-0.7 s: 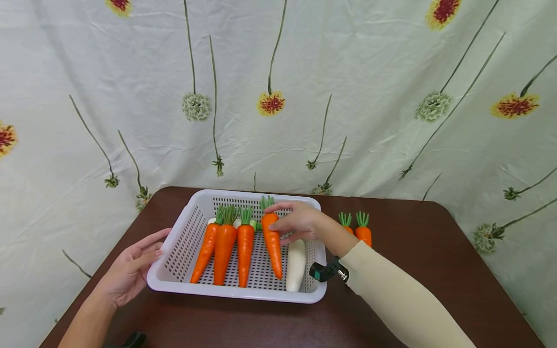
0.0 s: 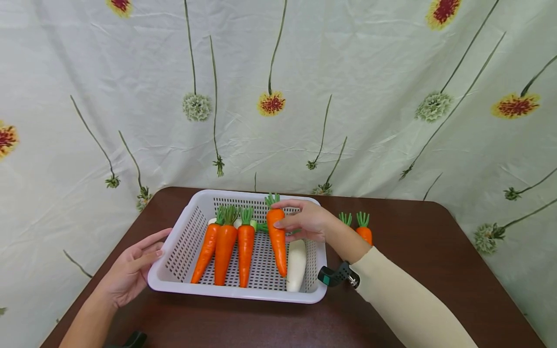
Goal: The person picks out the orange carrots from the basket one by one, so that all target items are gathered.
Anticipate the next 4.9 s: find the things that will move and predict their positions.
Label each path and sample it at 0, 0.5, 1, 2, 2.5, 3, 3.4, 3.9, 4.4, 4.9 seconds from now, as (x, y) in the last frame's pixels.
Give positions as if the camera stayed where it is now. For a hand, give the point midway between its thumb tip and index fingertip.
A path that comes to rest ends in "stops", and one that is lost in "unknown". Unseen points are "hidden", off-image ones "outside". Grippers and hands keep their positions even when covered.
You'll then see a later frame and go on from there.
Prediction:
orange carrot with green top: (278, 238) (283, 237) (291, 234) (312, 232) (324, 233) (333, 237) (343, 238) (359, 239) (368, 243) (379, 246)
right hand: (262, 215) (267, 212) (277, 208) (301, 206) (314, 209) (323, 211) (333, 213) (349, 214) (358, 218) (367, 223)

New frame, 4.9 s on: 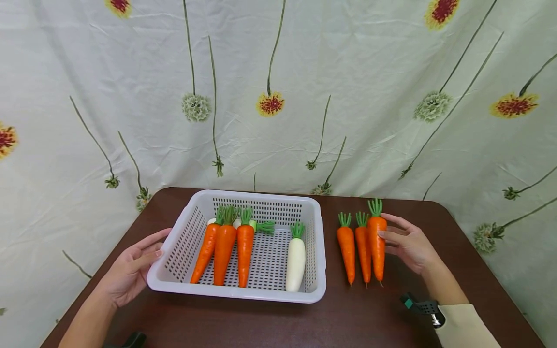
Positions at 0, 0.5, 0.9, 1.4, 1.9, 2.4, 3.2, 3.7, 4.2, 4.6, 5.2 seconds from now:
right hand: (366, 222) (371, 226) (370, 229) (369, 233) (368, 233) (369, 233) (369, 234) (370, 235) (369, 230) (360, 223) (331, 228)

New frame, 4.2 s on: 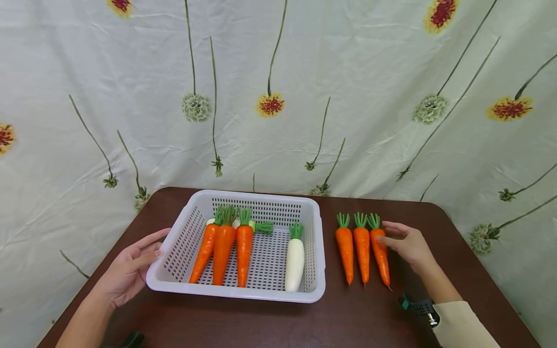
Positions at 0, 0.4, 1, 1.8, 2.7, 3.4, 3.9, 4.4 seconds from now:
right hand: (367, 230) (359, 224) (330, 229) (302, 229) (272, 226) (248, 223) (240, 223) (235, 228)

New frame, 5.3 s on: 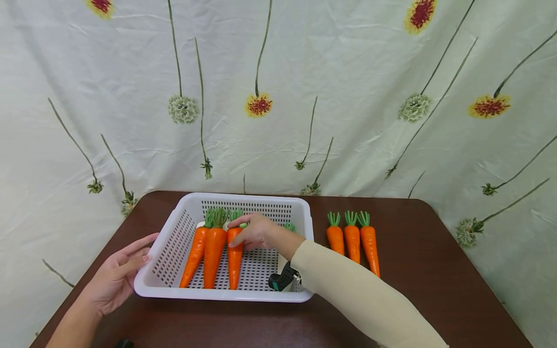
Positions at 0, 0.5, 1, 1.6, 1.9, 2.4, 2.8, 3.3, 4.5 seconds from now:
orange carrot with green top: (235, 254) (237, 254) (238, 254) (244, 251) (247, 248) (251, 241) (255, 240) (260, 238) (293, 234)
right hand: (217, 237) (219, 237) (221, 236) (226, 232) (229, 228) (235, 220) (238, 217) (245, 213) (279, 209)

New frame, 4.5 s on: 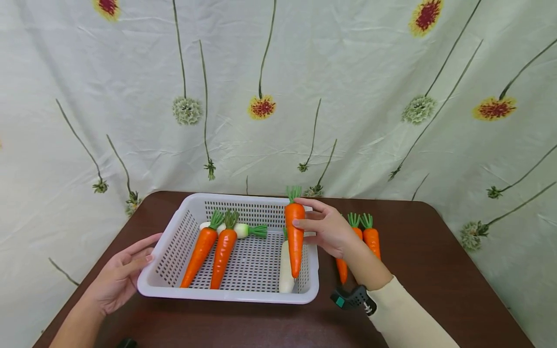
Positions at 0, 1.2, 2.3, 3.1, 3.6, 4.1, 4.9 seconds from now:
orange carrot with green top: (296, 236) (332, 243) (364, 253) (384, 256) (392, 256) stops
right hand: (282, 210) (322, 218) (355, 230) (375, 235) (382, 236) (378, 234) (377, 236)

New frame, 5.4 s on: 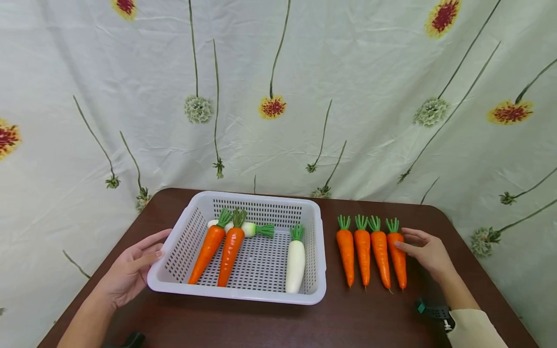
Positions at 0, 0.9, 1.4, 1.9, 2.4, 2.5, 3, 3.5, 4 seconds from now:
right hand: (385, 235) (368, 235) (352, 238) (335, 239) (319, 236) (315, 235) (299, 233) (282, 229) (267, 224)

